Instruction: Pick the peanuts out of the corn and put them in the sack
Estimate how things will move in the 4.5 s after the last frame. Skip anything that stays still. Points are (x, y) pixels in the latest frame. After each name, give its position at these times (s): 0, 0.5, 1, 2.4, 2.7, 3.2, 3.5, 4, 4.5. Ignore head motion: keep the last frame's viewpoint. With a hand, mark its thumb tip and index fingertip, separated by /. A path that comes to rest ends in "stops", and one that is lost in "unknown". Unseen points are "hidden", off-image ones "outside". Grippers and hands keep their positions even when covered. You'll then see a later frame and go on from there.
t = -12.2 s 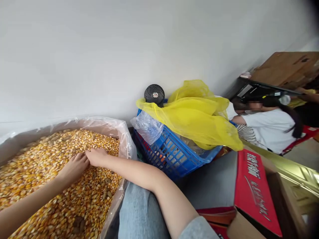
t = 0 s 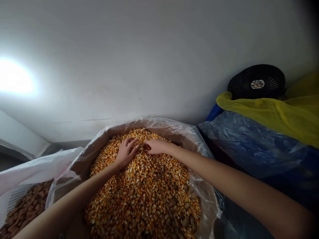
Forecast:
handful of peanuts in shells: hidden hidden hidden (168, 137) (166, 150) hidden hidden hidden (167, 146)
left hand: (137, 147)/(139, 140) (134, 145)/(136, 142) (132, 144)/(132, 148) (133, 154)/(132, 165) (143, 168)/(146, 169) (139, 161)/(141, 160) (142, 171)/(144, 169) (130, 159)/(132, 155) (141, 168)/(142, 161)
right hand: (148, 153)/(146, 148) (148, 144)/(146, 144) (145, 145)/(147, 146) (167, 129)/(165, 136) (156, 144)/(155, 149) (161, 178)/(162, 167) (163, 173)/(165, 168) (152, 159)/(152, 162) (158, 138)/(155, 141)

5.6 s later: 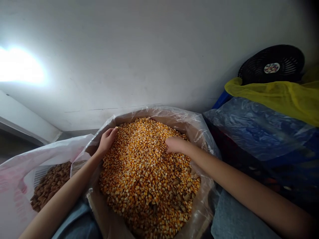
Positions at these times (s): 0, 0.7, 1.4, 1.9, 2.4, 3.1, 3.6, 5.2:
left hand: (118, 129)/(119, 132) (107, 127)/(109, 133) (124, 124)/(123, 124) (123, 126)/(121, 131) (112, 123)/(114, 131) outside (82, 174)/(89, 156) unknown
right hand: (168, 153)/(169, 150) (163, 148)/(169, 148) (167, 126)/(163, 124) (172, 152)/(176, 154) unknown

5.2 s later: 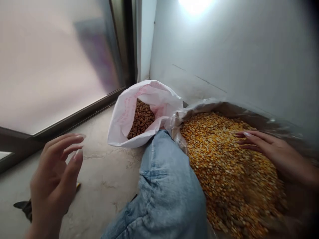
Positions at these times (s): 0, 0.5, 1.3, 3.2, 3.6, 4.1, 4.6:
handful of peanuts in shells: hidden hidden hidden hidden hidden (318, 196) (308, 201)
left hand: (83, 152)/(83, 137) (240, 163)/(239, 150) (248, 158)/(243, 153) (230, 211)/(228, 208) (230, 222)/(228, 216) (256, 219)/(251, 224) (252, 222)/(246, 218)
right hand: (242, 134)/(236, 134) (258, 177)/(249, 171) (280, 219)/(266, 212) unknown

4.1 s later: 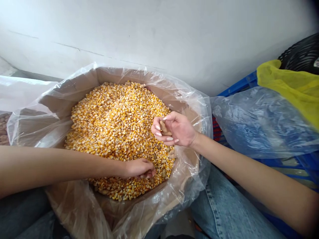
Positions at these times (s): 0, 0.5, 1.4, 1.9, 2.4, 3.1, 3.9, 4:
handful of peanuts in shells: (164, 129) (163, 136) hidden hidden hidden (161, 139) hidden hidden
handful of peanuts in shells: (149, 173) (154, 167) hidden hidden hidden hidden (125, 161) (121, 163)
left hand: (156, 169)/(154, 177) (156, 173)/(154, 172) (143, 170)/(140, 170) (148, 157)/(141, 160) (146, 142)/(146, 149) (143, 160)/(134, 166) (137, 167)/(136, 184) (134, 171)/(135, 184)
right hand: (162, 117)/(157, 129) (150, 126)/(157, 135) unknown

